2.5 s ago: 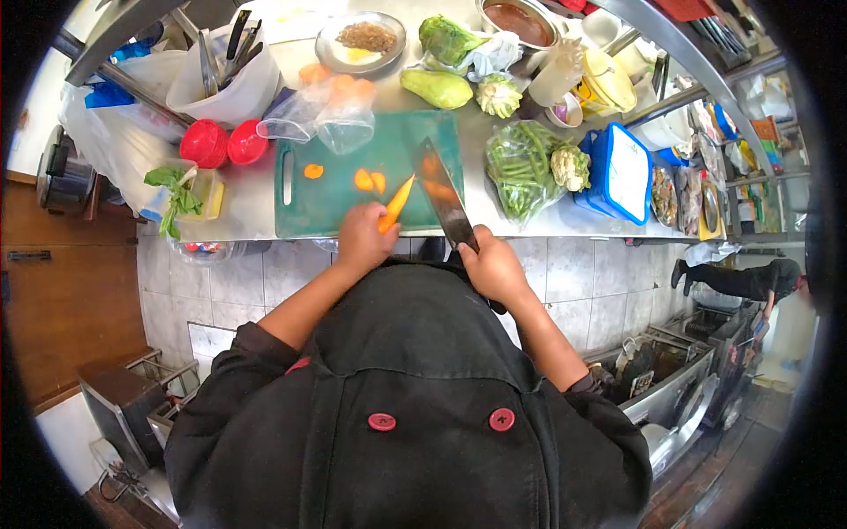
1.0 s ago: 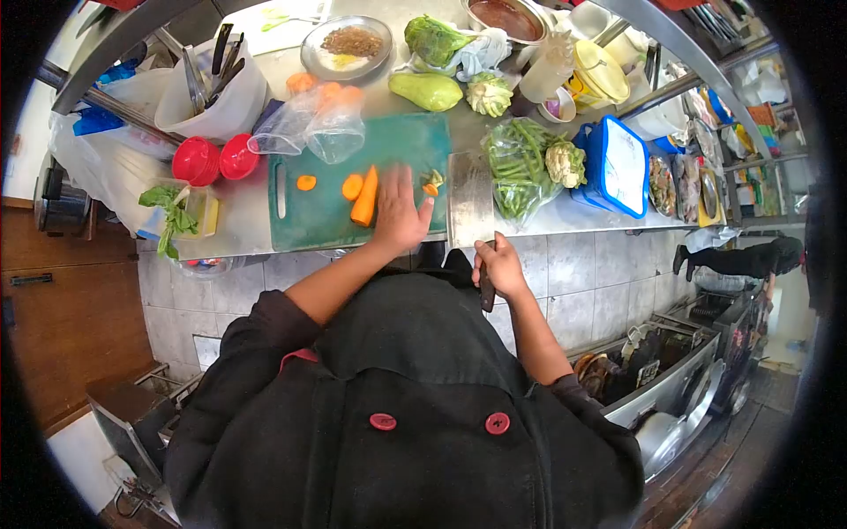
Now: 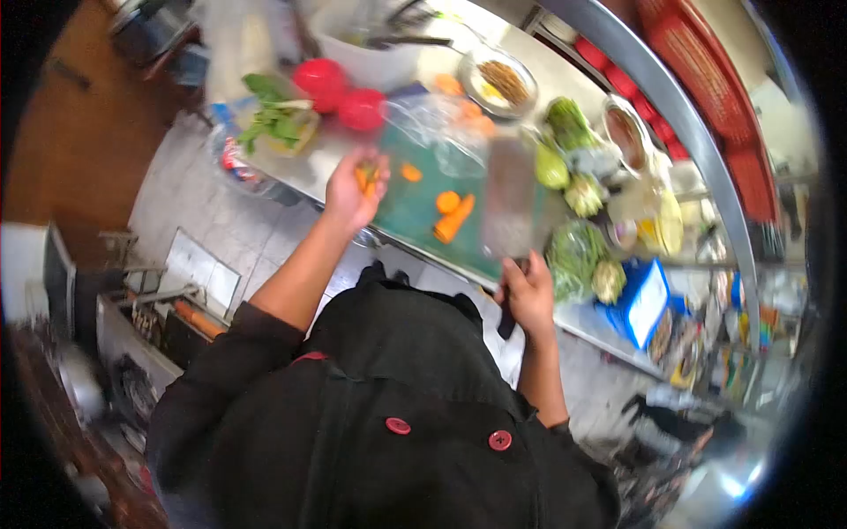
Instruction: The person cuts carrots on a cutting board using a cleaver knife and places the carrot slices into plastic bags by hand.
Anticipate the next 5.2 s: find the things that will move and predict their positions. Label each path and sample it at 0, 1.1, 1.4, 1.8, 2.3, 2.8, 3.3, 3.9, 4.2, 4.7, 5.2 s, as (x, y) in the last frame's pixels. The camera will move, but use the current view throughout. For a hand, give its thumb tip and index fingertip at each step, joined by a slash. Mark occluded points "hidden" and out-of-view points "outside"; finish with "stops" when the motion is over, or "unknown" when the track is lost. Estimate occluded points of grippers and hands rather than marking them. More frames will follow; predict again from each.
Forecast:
cleaver knife: (510, 205) (486, 167) (485, 177) (507, 186) (553, 234) (511, 261) (504, 259) (497, 254) (498, 233) (497, 252) (496, 244)
peeled carrot: (454, 220) (454, 220) (454, 220) (454, 220) (454, 220) (466, 223) (476, 232) stops
carrot scraps: (365, 176) outside hidden hidden hidden hidden hidden hidden hidden hidden hidden
left hand: (354, 147)/(370, 151) outside outside outside (417, 125)/(420, 119) (467, 238)/(472, 212) (477, 238)/(480, 223) (478, 237)/(480, 224) stops
right hand: (506, 258)/(506, 254) (467, 205)/(470, 211) (456, 219)/(455, 224) (488, 221)/(488, 230) (533, 278)/(535, 275) (508, 303)/(517, 297) (505, 303)/(511, 296) (498, 303)/(501, 293) (508, 274)/(508, 270) (508, 302)/(509, 295) (509, 292)/(509, 285)

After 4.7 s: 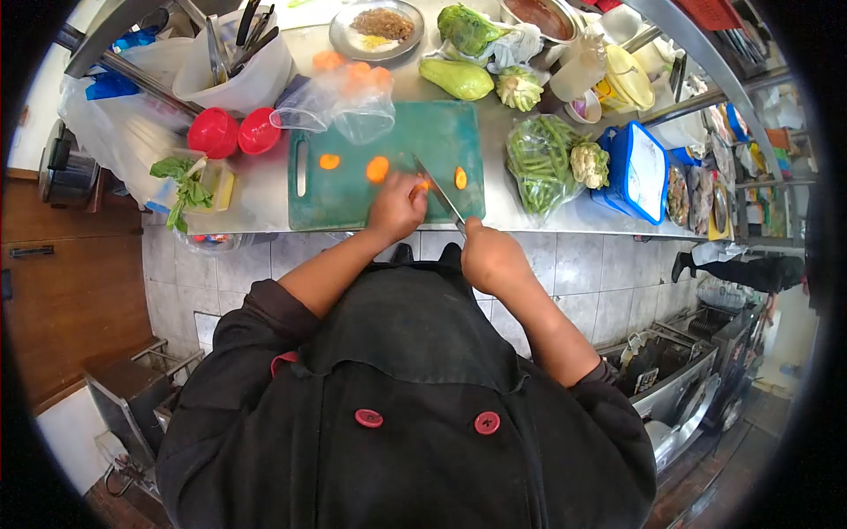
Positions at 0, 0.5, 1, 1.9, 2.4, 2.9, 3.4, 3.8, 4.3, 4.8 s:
cleaver knife: (441, 196) (434, 188) (428, 172) (432, 197) (429, 192) (420, 185) (480, 157) (470, 153) (465, 144) (463, 146)
peeled carrot: (421, 186) (420, 187) (420, 192) (420, 200) (420, 202) (419, 205) (394, 192) (374, 182) stops
handful of carrot slices: (461, 179) (461, 179) (461, 179) (461, 179) (461, 179) (461, 179) (461, 179) (459, 189) (443, 186) (428, 184)
left hand: (420, 189)/(419, 178) (421, 188)/(418, 180) (419, 188)/(417, 184) (416, 191)/(414, 186) (416, 193)/(412, 192) (418, 193)/(413, 190) (416, 183)/(412, 162) (455, 193)/(448, 179) (443, 203)/(442, 196) (442, 196)/(436, 190)
right hand: (476, 243)/(476, 233) (472, 231)/(471, 223) (463, 216)/(463, 209) (472, 243)/(472, 235) (472, 230)/(469, 222) (457, 222)/(455, 216) (501, 215)/(498, 187) (483, 212)/(478, 186) (474, 192)/(471, 173) (468, 196)/(440, 204)

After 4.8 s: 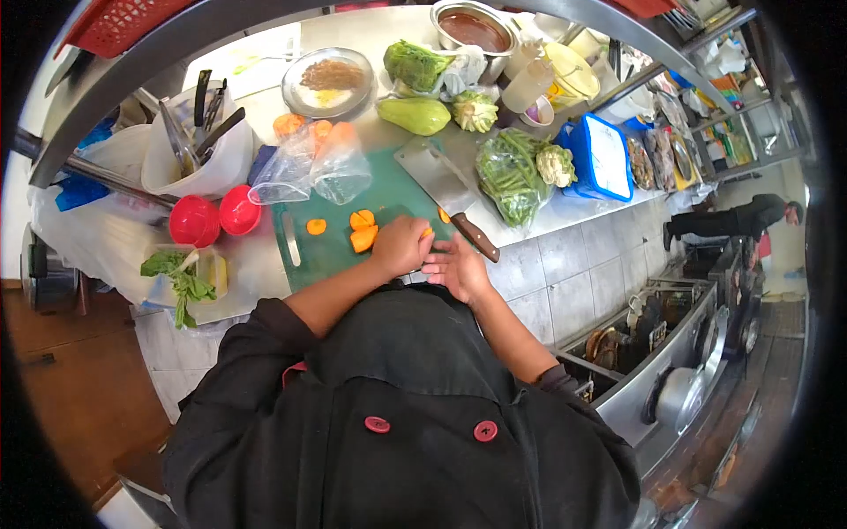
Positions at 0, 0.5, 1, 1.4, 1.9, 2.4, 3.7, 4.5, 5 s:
handful of carrot slices: (426, 234) (489, 207) (589, 214) (609, 228) (601, 197) (549, 175) (554, 189) (478, 220) (476, 204)
clear plastic bag: hidden hidden hidden hidden hidden (501, 173) (480, 232) (465, 222) (474, 163)
left hand: (432, 235)/(425, 230) (498, 206)/(499, 196) (575, 22)/(561, 14) (573, 16)/(560, 10) outside (452, 128)/(462, 134) (468, 197)/(459, 195) (467, 194)/(464, 202) (474, 110)/(476, 106)
right hand: (455, 229)/(431, 242) (489, 184)/(465, 179) (572, 201)/(559, 203) (601, 219)/(589, 218) (594, 184)/(582, 184) (538, 148)/(524, 141) (547, 206)/(549, 175) (488, 220)/(479, 197) (545, 142)/(544, 129)

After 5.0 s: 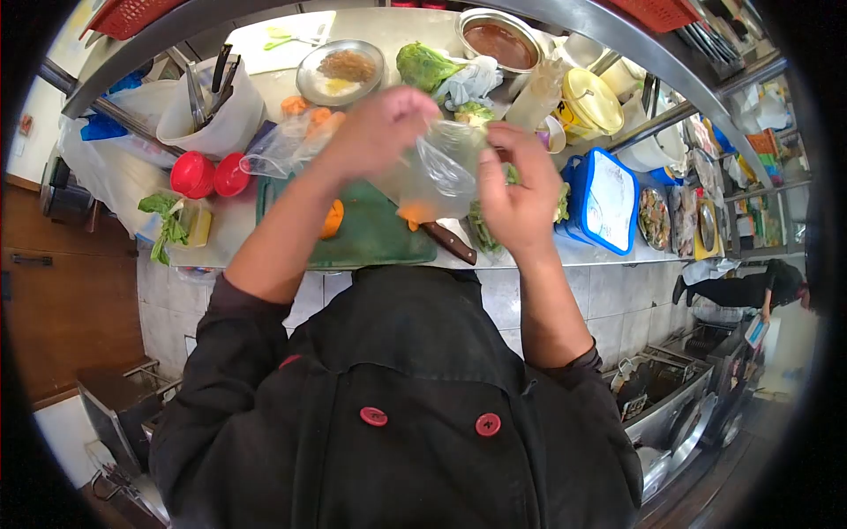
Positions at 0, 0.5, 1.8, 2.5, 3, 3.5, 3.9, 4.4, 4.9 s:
cleaver knife: (430, 227) (404, 187) (337, 232) (331, 242) (328, 237) (329, 229) (334, 239) (369, 244) (393, 231)
peeled carrot: (331, 225) (331, 225) (320, 236) (318, 232) (319, 233) (322, 237) (321, 240) (309, 225) (315, 232)
handful of carrot slices: (416, 213) (356, 120) (355, 113) stops
clear plastic bag: (431, 172) (331, 117) (316, 139) stops
left hand: (424, 114)/(431, 111) (309, 70)/(304, 64) (321, 240)/(313, 232) (322, 238)/(313, 231) (321, 238)/(313, 230) (323, 242)/(315, 234) (323, 242)/(314, 233) (303, 228)/(300, 216) (314, 234)/(308, 221)
right hand: (483, 156)/(486, 141) (438, 234)/(435, 217) (376, 257)/(379, 250) (368, 262)/(371, 258) (364, 257)/(368, 254) (372, 253)/(371, 245) (374, 262)/(375, 255) (409, 260)/(414, 259) (425, 259)/(431, 255)

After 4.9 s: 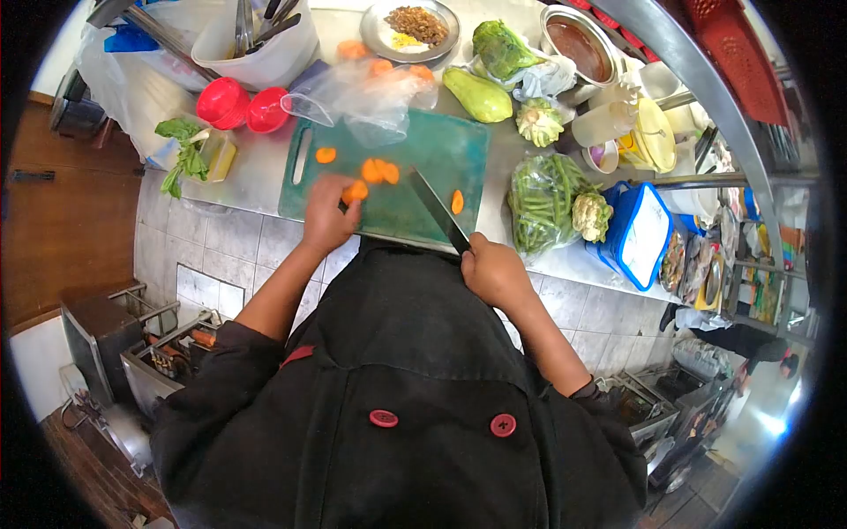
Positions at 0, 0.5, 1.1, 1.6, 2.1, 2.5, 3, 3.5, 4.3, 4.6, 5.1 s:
cleaver knife: (439, 212) (398, 207) (394, 217) (398, 208) (391, 191) (401, 212) (388, 190) (447, 197) (471, 203) (449, 210) (433, 209)
peeled carrot: (353, 193) (367, 199) (372, 197) (380, 206) (376, 205) (379, 204) (373, 201) (322, 174) stops
handful of halved carrot slices: hidden hidden hidden hidden hidden hidden hidden (396, 188) (432, 186) stops
left hand: (353, 196)/(350, 181) (366, 210)/(361, 197) (370, 207)/(366, 195) (373, 210)/(372, 196) (373, 206)/(368, 195) (373, 208)/(369, 196) (372, 201)/(366, 188) (401, 204)/(393, 180) (418, 195)/(423, 170) (412, 203)/(412, 192) (411, 200)/(413, 191)
right hand: (469, 251)/(475, 247) (431, 243)/(434, 235) (430, 251)/(431, 243) (433, 242)/(432, 236) (421, 227)/(423, 219) (435, 243)/(436, 238) (414, 218)/(416, 215) (470, 241)/(475, 240) (487, 251)/(493, 250) (475, 251)/(480, 248) (456, 249)/(459, 246)

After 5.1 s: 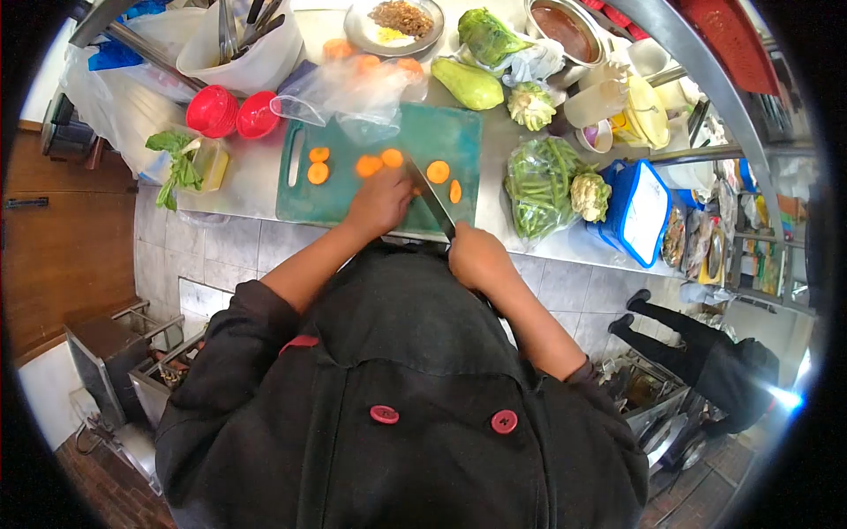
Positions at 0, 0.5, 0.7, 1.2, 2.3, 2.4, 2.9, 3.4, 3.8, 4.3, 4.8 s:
cleaver knife: (431, 201) (458, 189) (455, 192) (472, 173) (489, 162) stops
handful of halved carrot slices: (434, 175) (440, 173) (438, 178) (429, 178) (418, 189) (419, 189) (419, 189) (450, 179) (444, 188) (574, 220) (609, 258)
left hand: (409, 193)/(410, 183) (432, 178)/(433, 169) (432, 176)/(434, 169) (407, 168)/(405, 157) (424, 192)/(412, 178) (424, 193)/(411, 180) (412, 191)/(402, 187) (415, 196)/(400, 195) (450, 172)/(443, 166) (620, 100)/(617, 92) (664, 50)/(658, 31)
right hand: (458, 239)/(461, 235) (473, 230)/(479, 230) (472, 235)/(477, 233) (484, 223)/(488, 209) (433, 169)/(434, 156) (433, 171)/(433, 162) (428, 180)/(428, 177) (445, 168)/(446, 162) (473, 153)/(440, 162) (593, 203)/(578, 194) (618, 245)/(608, 238)

